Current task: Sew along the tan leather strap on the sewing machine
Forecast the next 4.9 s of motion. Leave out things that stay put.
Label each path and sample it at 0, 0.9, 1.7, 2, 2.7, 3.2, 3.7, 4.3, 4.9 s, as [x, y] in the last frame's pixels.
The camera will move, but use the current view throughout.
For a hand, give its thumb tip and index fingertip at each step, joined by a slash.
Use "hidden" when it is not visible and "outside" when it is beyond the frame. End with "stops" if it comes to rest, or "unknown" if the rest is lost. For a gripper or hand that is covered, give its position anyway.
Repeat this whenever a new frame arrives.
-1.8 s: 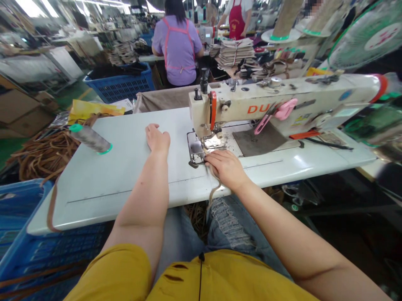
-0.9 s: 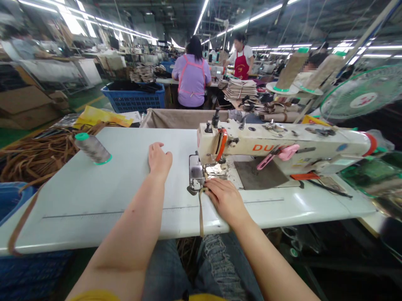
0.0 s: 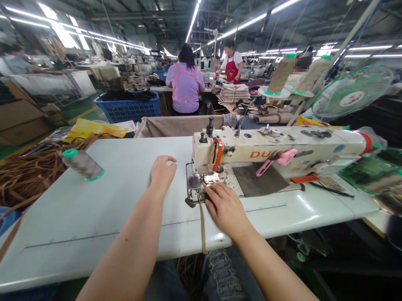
tan leather strap: [202, 214] [206, 210] [210, 219] [210, 217] [210, 213] [211, 212] [212, 211] [209, 203] [188, 182]
pink thread snips: [265, 166] [265, 166] [265, 166] [265, 166] [265, 166] [265, 166] [265, 166] [265, 169] [201, 191]
left hand: [171, 164]/[175, 162] [205, 201]/[200, 202] [185, 170]/[188, 160] [189, 171]/[192, 169] [184, 169]/[186, 169] [179, 167]/[180, 167] [174, 161]/[174, 163] [163, 185]/[164, 188] [166, 190]/[167, 193]
right hand: [206, 199]/[203, 189] [208, 199]/[201, 185] [203, 208]/[199, 201] [202, 208]/[201, 202] [204, 204]/[201, 198] [205, 202]/[201, 196] [209, 201]/[201, 196] [277, 159]/[265, 164] [199, 192]/[202, 193]

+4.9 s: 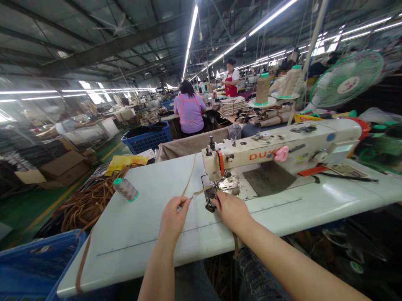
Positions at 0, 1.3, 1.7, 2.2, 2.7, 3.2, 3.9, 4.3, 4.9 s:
tan leather strap: [205, 191] [197, 195] [228, 213] [226, 209] [227, 212] [224, 203] [231, 218] [230, 218] [229, 222]
pink thread snips: [217, 197] [200, 204] [232, 203] [263, 181] [268, 165] stops
left hand: [188, 199]/[189, 203] [178, 203]/[178, 209] [158, 183]/[154, 176] [173, 185]/[171, 179] [176, 182]/[176, 175] [168, 183]/[167, 178] [172, 183]/[172, 178] [178, 184]/[180, 179] [222, 209]/[225, 198]
right hand: [215, 199]/[218, 199] [203, 206]/[207, 209] [238, 203]/[236, 209] [263, 178]/[260, 176] [257, 234]/[240, 216] [228, 220]/[223, 215] [224, 208]/[218, 202] [224, 208]/[218, 202] [222, 211]/[222, 205]

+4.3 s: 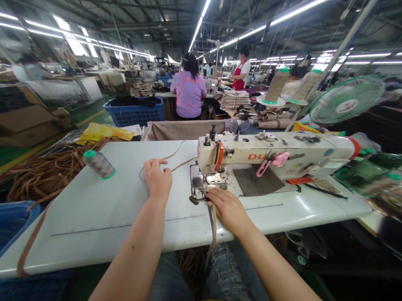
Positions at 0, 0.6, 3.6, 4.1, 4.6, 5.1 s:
smartphone: hidden hidden hidden hidden [251, 255] [238, 256]
left hand: [165, 170]/[167, 164] [206, 202]/[211, 192] unknown

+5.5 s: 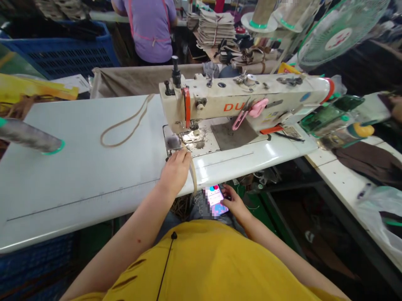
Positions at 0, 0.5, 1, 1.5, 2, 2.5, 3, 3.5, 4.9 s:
right hand: [221, 199]/[221, 186] [214, 191]/[219, 186] [220, 207]/[219, 186] [218, 201]/[218, 186] [217, 204]/[219, 186] [218, 203]/[219, 186] [219, 200]/[219, 186] [223, 206]/[219, 186] [225, 211]/[220, 186]

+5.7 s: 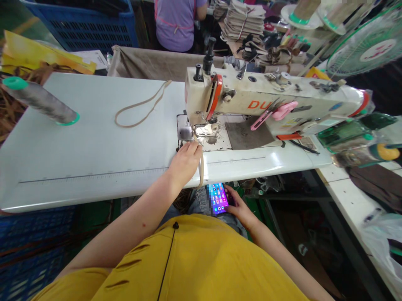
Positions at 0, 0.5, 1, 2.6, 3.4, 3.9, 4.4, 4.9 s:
right hand: [225, 207]/[224, 185] [218, 190]/[221, 181] [216, 187]/[220, 179] [220, 191]/[220, 183] [220, 191]/[221, 183] [220, 191]/[220, 183] [220, 191]/[221, 182] [225, 186]/[225, 184]

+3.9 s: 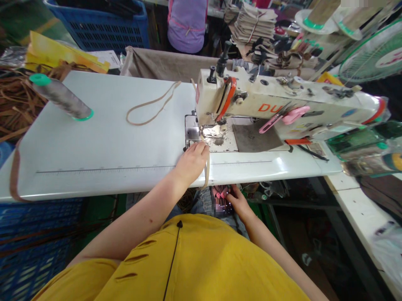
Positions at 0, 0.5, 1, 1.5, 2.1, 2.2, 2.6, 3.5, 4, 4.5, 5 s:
right hand: [225, 193]/[225, 184] [224, 193]/[225, 184] [229, 188]/[229, 187] [229, 189]/[229, 187] [230, 192]/[227, 191] [230, 192]/[227, 191] [229, 193]/[227, 190] [229, 198]/[228, 188] [215, 205]/[228, 187] stops

